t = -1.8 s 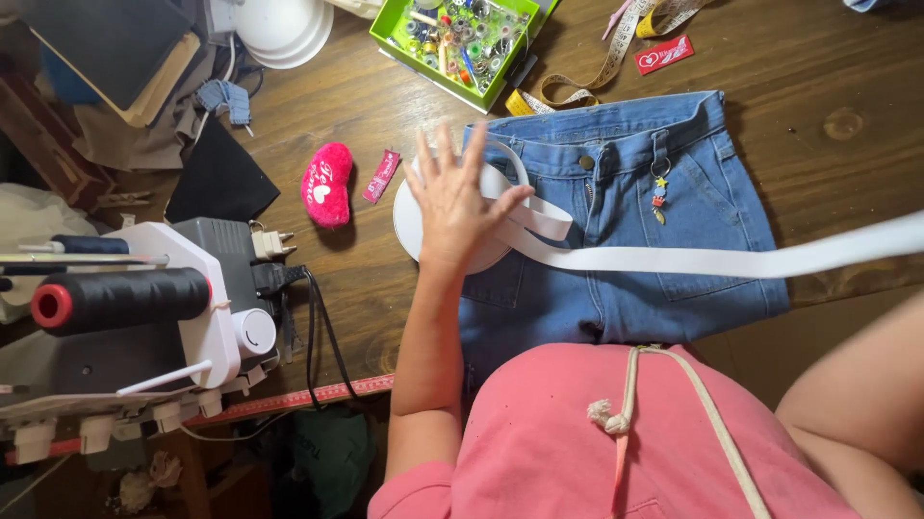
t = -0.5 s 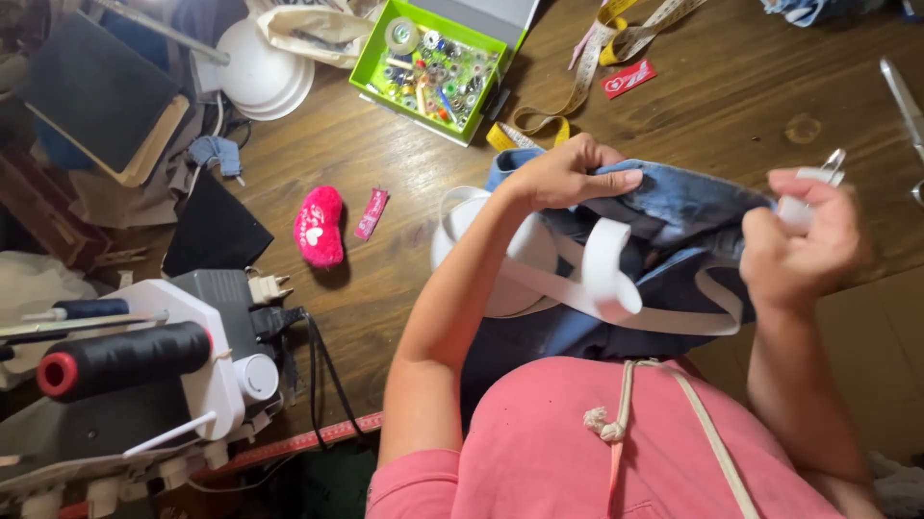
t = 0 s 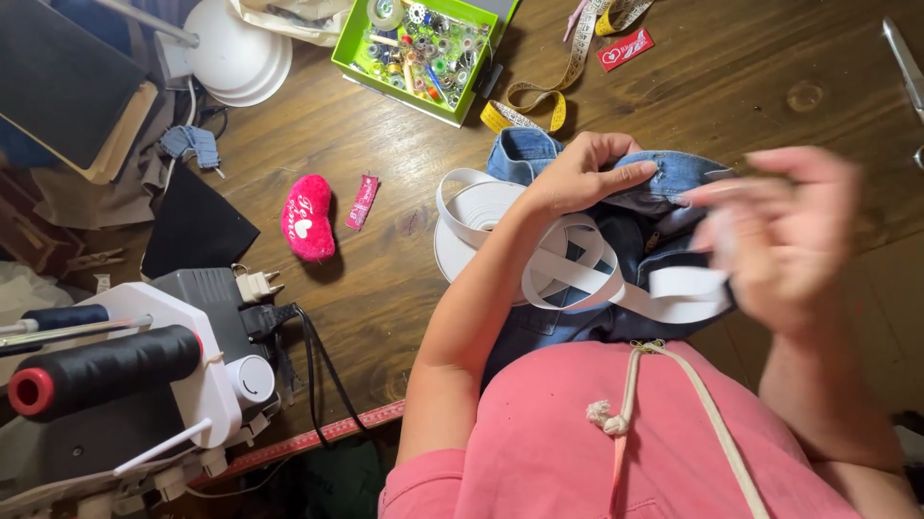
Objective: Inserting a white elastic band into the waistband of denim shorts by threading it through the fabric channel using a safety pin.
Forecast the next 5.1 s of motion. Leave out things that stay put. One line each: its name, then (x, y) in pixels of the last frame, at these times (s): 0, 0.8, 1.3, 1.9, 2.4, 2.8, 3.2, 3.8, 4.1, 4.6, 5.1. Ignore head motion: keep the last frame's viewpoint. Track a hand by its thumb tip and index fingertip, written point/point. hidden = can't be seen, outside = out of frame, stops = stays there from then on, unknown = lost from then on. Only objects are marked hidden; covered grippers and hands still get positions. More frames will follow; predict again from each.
white elastic band: (690, 296) (709, 280) (727, 270) (701, 260) (696, 267) (694, 264) (701, 260) (697, 269) (699, 272) (701, 259) (741, 297)
metal safety pin: (758, 143) (673, 184) (680, 178) (662, 168) hidden hidden hidden hidden hidden hidden hidden
left hand: (653, 169)/(631, 184) (641, 169)/(643, 197) (646, 185)/(652, 187) (646, 188)/(657, 182) (645, 191)/(658, 182) (648, 175)/(656, 182) (648, 171)/(658, 181) (646, 168)/(658, 176) (649, 166)/(659, 170) (652, 184)/(661, 171) (657, 208)/(656, 187)
right hand: (746, 194)/(768, 170) (693, 182)/(693, 187) (673, 198)/(689, 171) (675, 169)/(678, 167) (666, 176)/(676, 177) (664, 180)/(666, 177) (674, 176)/(673, 171) (668, 177)/(670, 172) (680, 174)/(681, 172) (671, 164)/(675, 156) (667, 211)/(666, 187)

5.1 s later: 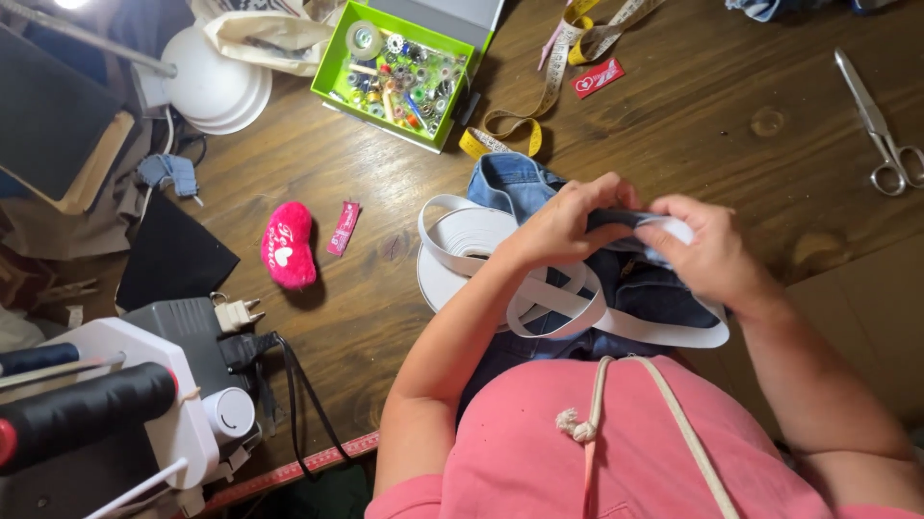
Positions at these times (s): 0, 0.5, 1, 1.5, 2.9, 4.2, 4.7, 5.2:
blue denim shorts: (614, 277) (623, 277) (616, 269) (625, 216) (616, 282) (606, 251) (627, 251) (607, 273)
roll of white elastic: (474, 262) (474, 262) (474, 262) (474, 262) (474, 262) (508, 289) (562, 301) outside
white elastic band: (713, 320) (723, 303) (660, 237) (660, 237) (709, 325) (728, 257) (725, 270) (754, 243)
left hand: (632, 230)/(630, 210) (640, 242)/(631, 232) (633, 223)/(621, 204) (653, 213)/(646, 196) (620, 239)/(616, 211) (518, 306)/(466, 214) (540, 264)/(494, 243) (911, 55)/(859, 83)
right hand: (642, 231)/(641, 207) (655, 238)/(651, 215) (711, 129)/(724, 127) (307, 213)/(316, 212) (644, 230)/(645, 221) (661, 160)/(672, 152) (640, 167)/(647, 155) (667, 163)/(660, 144)

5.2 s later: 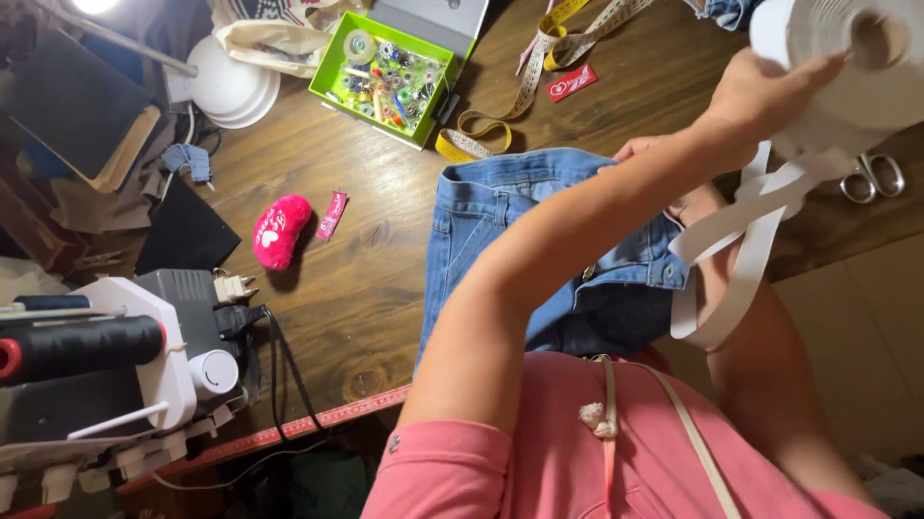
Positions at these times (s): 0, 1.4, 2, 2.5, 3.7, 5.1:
blue denim shorts: (577, 274) (517, 285) (510, 286) (522, 279) (502, 287) (511, 286)
roll of white elastic: (859, 58) (513, 151) stops
white elastic band: (707, 245) (636, 227) (564, 194) (648, 266) (569, 212) (640, 285)
left hand: (837, 55)/(805, 85) (512, 198)/(497, 211) (517, 202)/(498, 212) (518, 205)/(510, 209) (502, 207)/(488, 219) (506, 202)/(497, 219)
right hand: (637, 166)/(633, 148) (729, 231)/(740, 225) (554, 208)/(554, 204) (543, 211)/(538, 203) (530, 204)/(552, 195) (552, 208)/(543, 193)

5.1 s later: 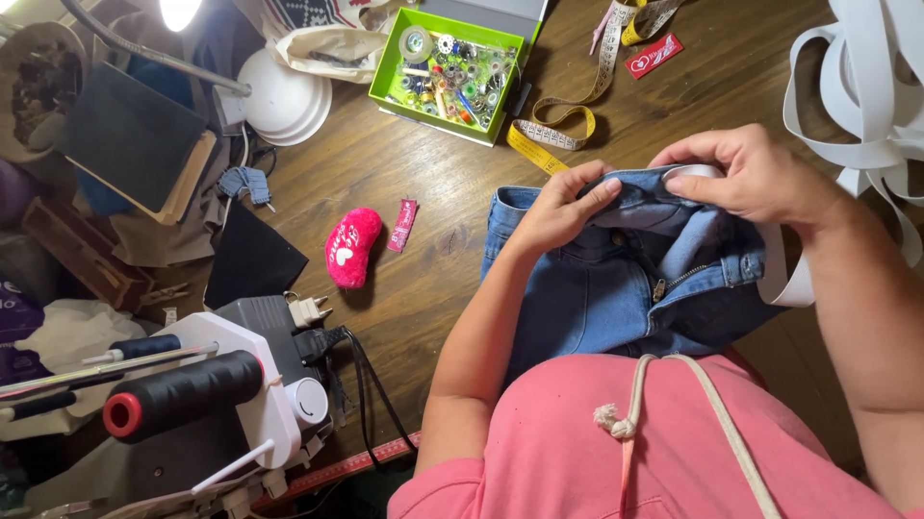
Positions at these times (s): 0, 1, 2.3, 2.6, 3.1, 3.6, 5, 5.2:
blue denim shorts: (628, 274) (627, 281) (624, 278) (627, 272) (641, 247) (627, 240) (586, 261) (588, 265)
white elastic band: (772, 259) (777, 289) (780, 290) (781, 292) (862, 247) (858, 193) (693, 233) (700, 227)
left hand: (620, 183)/(608, 203) (640, 207)/(630, 208) (633, 213)/(630, 203) (627, 240)/(604, 177) (485, 220)/(484, 241) (445, 169)/(450, 173) (591, 167)/(592, 163) (585, 164)/(585, 164)
right hand: (670, 185)/(653, 171) (657, 202)/(655, 191) (649, 216)/(656, 205) (658, 184)/(653, 178) (779, 65)/(800, 54) (760, 46)/(770, 64) (621, 173)/(621, 153) (624, 144)/(623, 137)

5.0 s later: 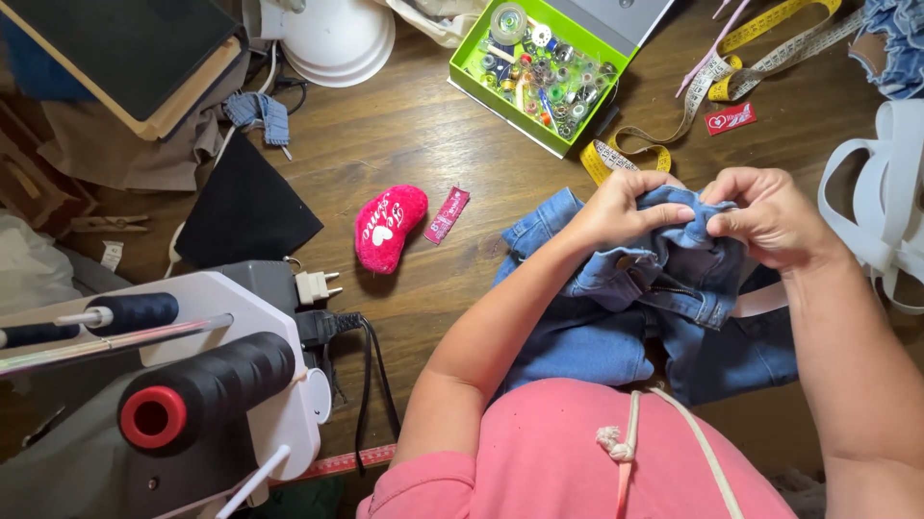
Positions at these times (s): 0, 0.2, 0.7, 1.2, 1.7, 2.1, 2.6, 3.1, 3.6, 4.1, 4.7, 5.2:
blue denim shorts: (650, 303) (654, 308) (664, 291) (662, 289) (680, 289) (683, 295) (685, 292) (683, 301) (689, 301) (680, 302) (681, 308) (682, 299)
white elastic band: (761, 300) (771, 297) (764, 227) (719, 246) (769, 256) (746, 226) (808, 265) (801, 264) (809, 265) (806, 297) (816, 277) (801, 274)
left hand: (692, 215)/(687, 209) (692, 211)/(684, 209) (665, 178)/(641, 187) (672, 176)/(640, 187) (663, 184)/(643, 189) (680, 186)/(655, 191) (672, 185)/(651, 188) (712, 217)/(700, 203) (708, 203)/(696, 206) (695, 193)/(685, 190) (691, 226)/(678, 209) (691, 229)/(638, 212)
right hand: (711, 226)/(709, 206) (728, 200)/(717, 191) (746, 255)/(752, 239) (726, 221)/(755, 208) (825, 190)/(839, 199) (756, 189)/(744, 164) (734, 202)/(735, 182) (717, 207)/(716, 202) (730, 207)/(718, 199) (699, 193)/(708, 182) (701, 217)/(697, 209) (723, 185)/(717, 181)

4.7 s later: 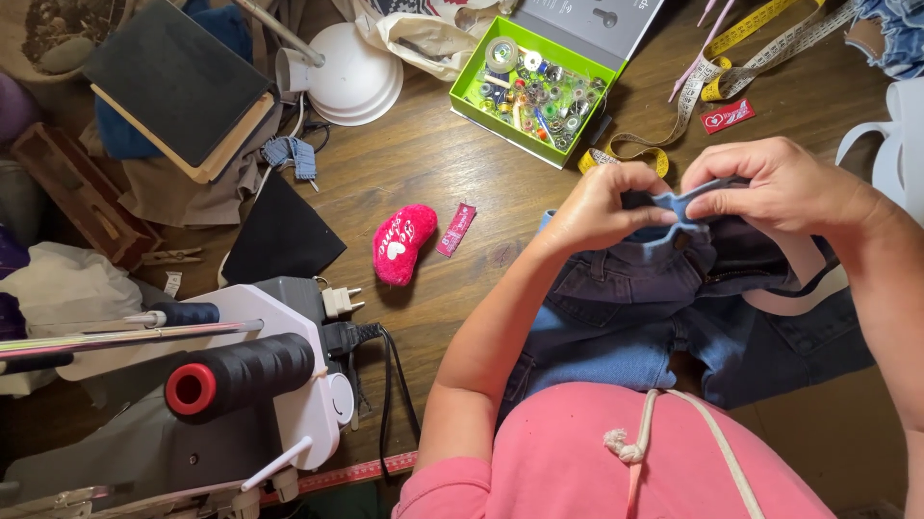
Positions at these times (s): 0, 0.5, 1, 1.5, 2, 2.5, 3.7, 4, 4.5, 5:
blue denim shorts: (679, 303) (679, 293) (681, 294) (681, 289) (683, 286) (691, 298) (690, 310) (698, 312) (678, 312) (655, 316)
white elastic band: (798, 257) (785, 256) (784, 264) (774, 242) (783, 235) (783, 235) (812, 286) (853, 311) (817, 335) (774, 338)
left hand: (677, 221)/(665, 206) (673, 222)/(624, 211) (669, 192)/(663, 184) (661, 175)/(647, 176) (650, 176)/(634, 176) (667, 194)/(642, 206) (669, 243)/(624, 195) (600, 228)/(602, 213) (703, 224)/(695, 196) (671, 242)/(671, 228)
right hand: (688, 212)/(685, 205) (709, 180)/(704, 178) (705, 179)/(708, 177) (732, 168)/(728, 159) (769, 171)/(764, 183) (795, 165)/(819, 165) (712, 209)/(695, 197) (761, 217)/(753, 214) (759, 212)/(758, 206) (700, 235)/(700, 224)

